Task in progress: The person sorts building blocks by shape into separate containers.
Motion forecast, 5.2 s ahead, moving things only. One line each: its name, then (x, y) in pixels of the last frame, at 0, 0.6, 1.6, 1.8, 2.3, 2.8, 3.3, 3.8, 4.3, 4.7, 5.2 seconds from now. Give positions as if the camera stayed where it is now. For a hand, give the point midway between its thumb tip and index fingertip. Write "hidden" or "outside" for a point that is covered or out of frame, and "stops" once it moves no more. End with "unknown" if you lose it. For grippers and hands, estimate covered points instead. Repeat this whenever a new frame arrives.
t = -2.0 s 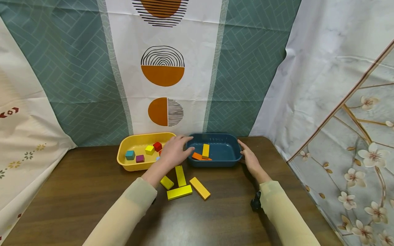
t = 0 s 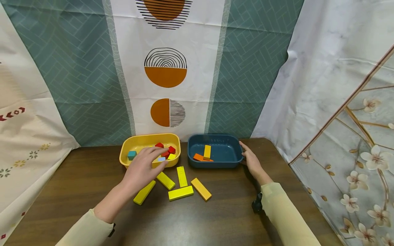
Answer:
long yellow block: (145, 193) (145, 193) (145, 193) (145, 193) (145, 193) (147, 189) (147, 189) (147, 188) (152, 184) (156, 180) (166, 174)
left hand: (166, 158) (153, 169) (145, 189) (145, 192) (143, 194) (142, 195) (141, 196) (141, 195) (146, 189) (150, 185) (161, 178)

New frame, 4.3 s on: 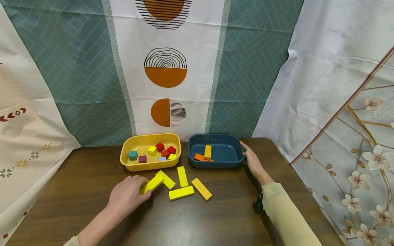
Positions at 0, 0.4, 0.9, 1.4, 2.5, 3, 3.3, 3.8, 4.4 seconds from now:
long yellow block: (152, 184) (156, 181) (166, 174) (177, 163) (196, 148) (202, 143) (206, 141) stops
left hand: (147, 189) (151, 185) (161, 178) (172, 166) (191, 150) (197, 145) (200, 143) (201, 142) (201, 145)

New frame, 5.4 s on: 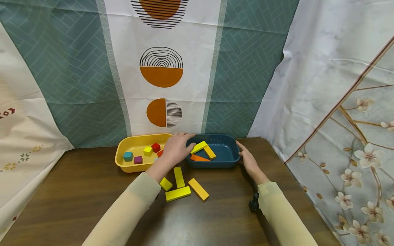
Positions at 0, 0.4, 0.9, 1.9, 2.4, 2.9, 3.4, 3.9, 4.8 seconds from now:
left hand: (194, 140) (192, 140) (190, 140) (181, 160) (172, 174) (169, 186) (166, 191) (167, 193) (172, 197)

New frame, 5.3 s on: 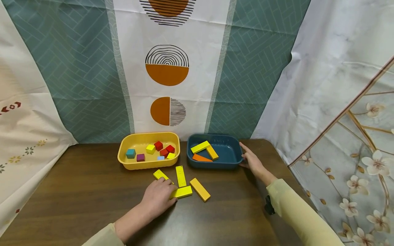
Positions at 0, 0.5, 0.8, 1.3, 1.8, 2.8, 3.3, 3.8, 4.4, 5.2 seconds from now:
long yellow block: (180, 193) (180, 193) (180, 189) (184, 174) (192, 161) (201, 151) (204, 147) (207, 146) stops
left hand: (174, 197) (174, 195) (174, 192) (179, 177) (187, 165) (196, 154) (199, 150) (202, 149) stops

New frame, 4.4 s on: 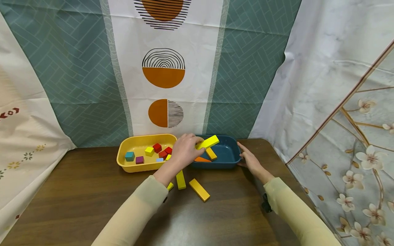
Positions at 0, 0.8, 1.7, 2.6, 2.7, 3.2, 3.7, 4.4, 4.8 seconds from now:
long yellow block: (207, 143) (207, 144) (208, 146) (207, 160) stops
left hand: (202, 146) (202, 148) (203, 148) (202, 147) (202, 148) (205, 154) (207, 162) (211, 173) (208, 180)

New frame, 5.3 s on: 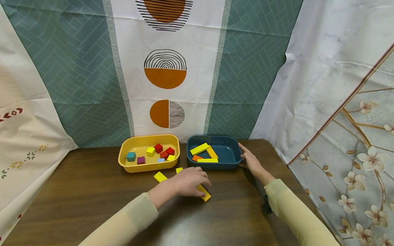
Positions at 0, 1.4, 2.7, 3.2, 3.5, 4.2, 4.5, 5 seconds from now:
long orange-yellow block: (203, 192) (202, 192) (209, 188) (212, 183) (212, 179) (211, 158) (209, 152) (206, 144)
left hand: (206, 192) (201, 194) (208, 189) (211, 185) (211, 181) (211, 159) (208, 153) (204, 145)

